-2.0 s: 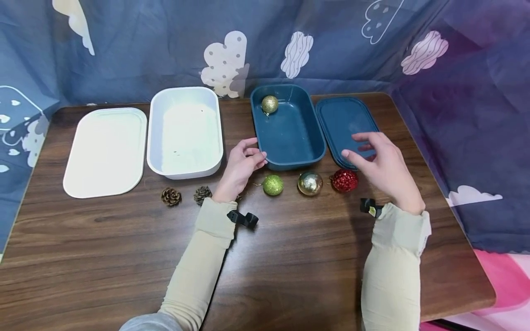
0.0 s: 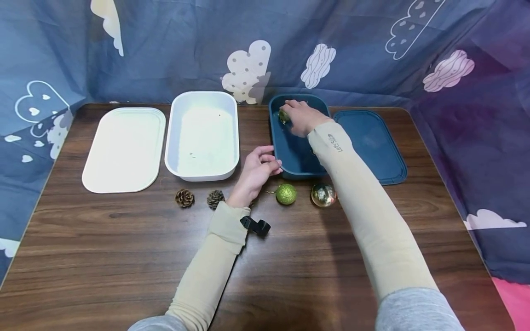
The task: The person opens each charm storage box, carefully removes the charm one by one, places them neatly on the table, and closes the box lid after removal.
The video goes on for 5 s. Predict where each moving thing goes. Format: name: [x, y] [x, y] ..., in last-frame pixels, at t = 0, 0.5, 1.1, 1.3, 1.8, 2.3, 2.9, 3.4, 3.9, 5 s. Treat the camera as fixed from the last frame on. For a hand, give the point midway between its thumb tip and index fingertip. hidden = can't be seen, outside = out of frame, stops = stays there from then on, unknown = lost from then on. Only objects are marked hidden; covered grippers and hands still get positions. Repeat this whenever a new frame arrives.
gold glitter ball ornament: [285, 116] [286, 118] [287, 128] [288, 130] [290, 133] [294, 133] [303, 130] [308, 129] [320, 130] [374, 151]
right hand: [294, 118] [295, 118] [296, 125] [296, 128] [299, 133] [303, 134] [309, 131] [315, 131] [325, 131] [380, 152]

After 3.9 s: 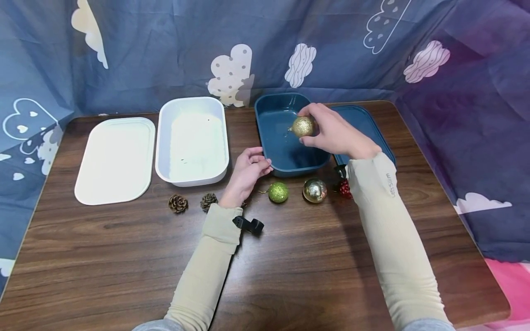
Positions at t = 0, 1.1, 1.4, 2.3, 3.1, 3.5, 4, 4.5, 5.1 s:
gold glitter ball ornament: [303, 127] [356, 144] [368, 151] [385, 176] [382, 186] [383, 188] [385, 192] stops
right hand: [309, 128] [362, 144] [374, 151] [392, 175] [387, 185] [388, 187] stops

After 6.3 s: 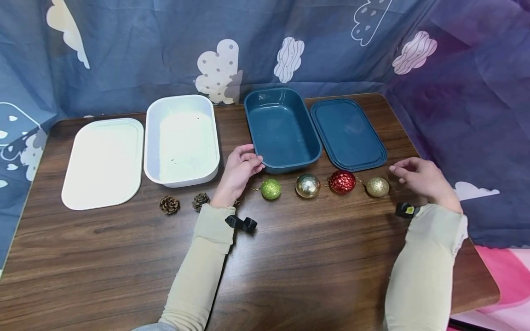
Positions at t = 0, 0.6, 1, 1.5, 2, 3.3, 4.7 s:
teal box lid: [349, 134] [349, 134] [349, 134] [348, 134] [349, 134] [353, 127] [355, 117]
right hand: [402, 169] [400, 161] [394, 162] [394, 162] [394, 160] [397, 142] [391, 135]

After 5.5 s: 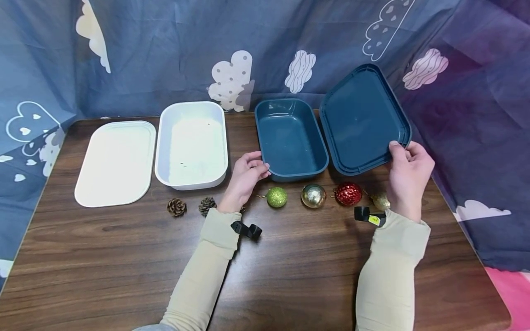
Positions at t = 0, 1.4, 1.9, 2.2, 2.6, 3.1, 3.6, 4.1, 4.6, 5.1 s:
teal box lid: [364, 120] [335, 114] [319, 112] [307, 116] [297, 123] [293, 132] stops
right hand: [401, 142] [364, 133] [341, 138] [323, 142] [299, 152] [287, 165] [285, 169] stops

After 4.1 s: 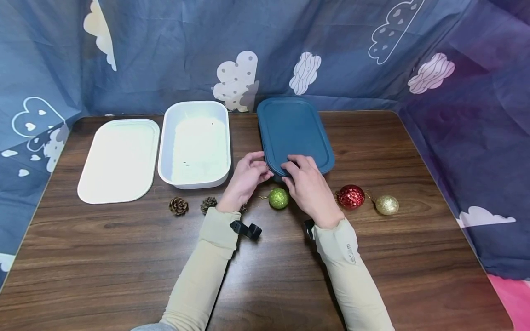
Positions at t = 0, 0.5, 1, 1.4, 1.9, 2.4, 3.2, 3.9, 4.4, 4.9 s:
left hand: [275, 160] [274, 158] [275, 159] [274, 159] [274, 159] [274, 161] [143, 162] [94, 182] [84, 193] [87, 196]
right hand: [291, 172] [290, 173] [289, 174] [289, 174] [288, 174] [287, 172] [268, 158] [234, 162] stops

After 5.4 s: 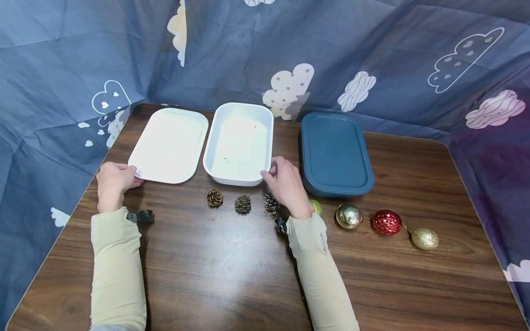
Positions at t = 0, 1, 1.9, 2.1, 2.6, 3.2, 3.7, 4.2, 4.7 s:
white box lid: [169, 145] [173, 139] [173, 133] [172, 132] [170, 128] [173, 123] [179, 120] [184, 116] [192, 113]
left hand: [141, 170] [160, 152] [161, 147] [160, 146] [154, 143] [160, 142] [168, 137] [175, 133] [187, 134]

